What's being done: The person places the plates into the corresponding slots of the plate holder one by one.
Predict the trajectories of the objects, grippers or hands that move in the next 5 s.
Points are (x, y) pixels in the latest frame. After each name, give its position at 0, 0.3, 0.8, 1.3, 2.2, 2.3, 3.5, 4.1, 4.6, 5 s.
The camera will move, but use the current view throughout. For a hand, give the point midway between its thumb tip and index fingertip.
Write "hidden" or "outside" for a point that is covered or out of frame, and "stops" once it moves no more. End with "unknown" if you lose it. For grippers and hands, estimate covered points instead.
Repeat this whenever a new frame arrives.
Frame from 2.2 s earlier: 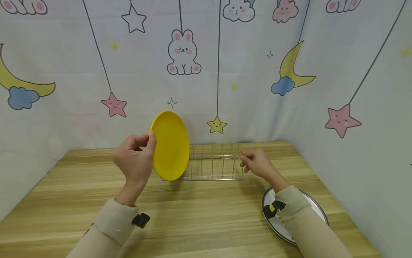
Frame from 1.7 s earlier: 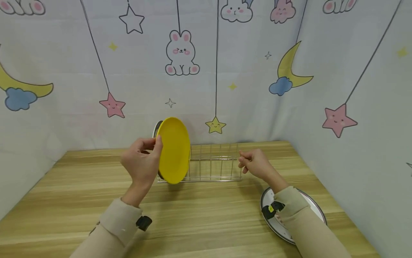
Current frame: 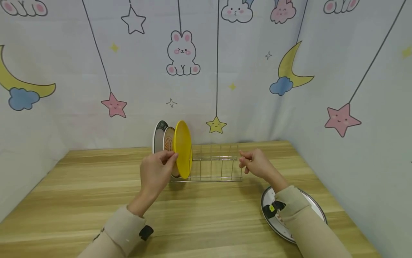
yellow plate: (183, 149) (182, 150) (182, 150) (177, 155) stops
left hand: (174, 154) (174, 156) (172, 160) (164, 157) (138, 153) (139, 155) (149, 168) stops
right hand: (235, 156) (235, 156) (235, 155) (235, 155) (235, 157) (235, 158) (235, 161) (236, 160) (238, 161) (243, 166)

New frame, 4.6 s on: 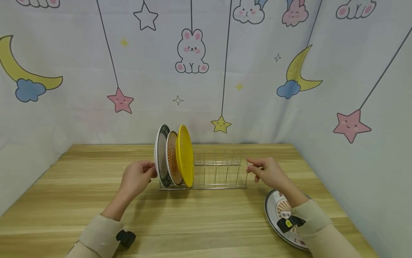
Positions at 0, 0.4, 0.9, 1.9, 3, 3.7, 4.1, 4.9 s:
white plate with orange sunburst and red lettering: (296, 219) (296, 219) (296, 219) (296, 219) (294, 218) (291, 210) (290, 208) (283, 194)
right hand: (243, 162) (248, 168) (260, 173) (263, 198) (260, 210) (259, 208) (259, 208) (266, 196)

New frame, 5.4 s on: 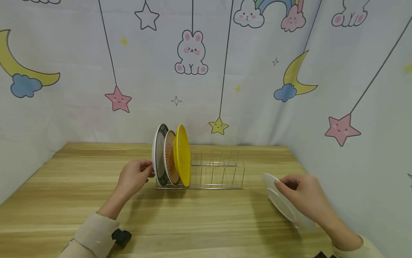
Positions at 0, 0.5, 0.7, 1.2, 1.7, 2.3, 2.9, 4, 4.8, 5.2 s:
white plate with orange sunburst and red lettering: (287, 201) (282, 200) (279, 196) (267, 177) (249, 169) (224, 158) (213, 154) (202, 161) (196, 157) (192, 156)
right hand: (269, 183) (273, 178) (276, 173) (270, 158) (253, 151) (231, 140) (218, 137) (204, 149) (193, 162) (186, 174)

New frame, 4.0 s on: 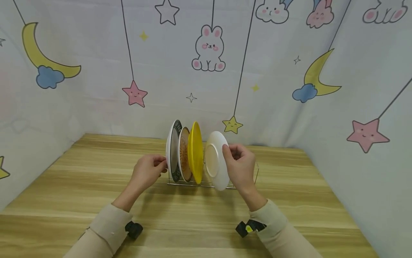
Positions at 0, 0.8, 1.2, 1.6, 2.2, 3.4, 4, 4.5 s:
white plate with orange sunburst and red lettering: (217, 160) (210, 155) (207, 154) (207, 154) (207, 155) (207, 155) (210, 160) (210, 161)
right hand: (220, 148) (208, 161) (200, 172) (202, 172) (226, 154) (249, 160) (253, 175) (254, 180)

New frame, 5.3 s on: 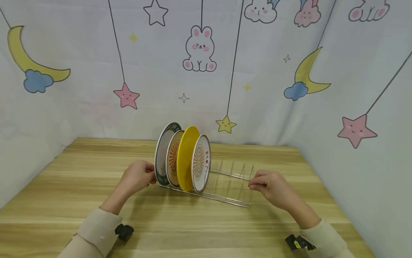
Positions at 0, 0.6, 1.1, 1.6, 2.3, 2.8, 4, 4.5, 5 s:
yellow plate: (187, 158) (182, 158) (179, 158) (172, 158) (165, 156) (164, 155) (157, 151) stops
white plate with orange sunburst and red lettering: (201, 163) (197, 165) (194, 165) (188, 165) (182, 164) (179, 164) (174, 165) stops
metal wire plate rack: (207, 182) (204, 183) (200, 184) (195, 186) (189, 188) (188, 189) stops
left hand: (156, 172) (153, 182) (152, 192) (164, 203) (181, 197) (190, 196) stops
right hand: (245, 187) (240, 193) (235, 196) (228, 202) (218, 207) (212, 210) (206, 209) (220, 191) (222, 192)

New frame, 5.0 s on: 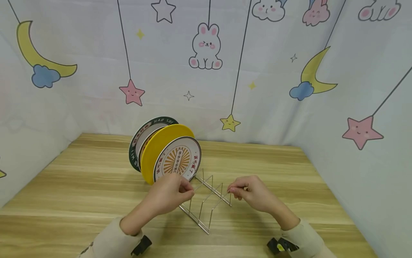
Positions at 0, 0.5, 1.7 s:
yellow plate: (162, 147) (167, 144) (201, 133)
white plate with orange sunburst and red lettering: (178, 161) (181, 159) (202, 157)
metal wire plate rack: (190, 187) (191, 187) (202, 187)
left hand: (191, 193) (190, 192) (187, 185)
right hand: (225, 190) (225, 193) (215, 213)

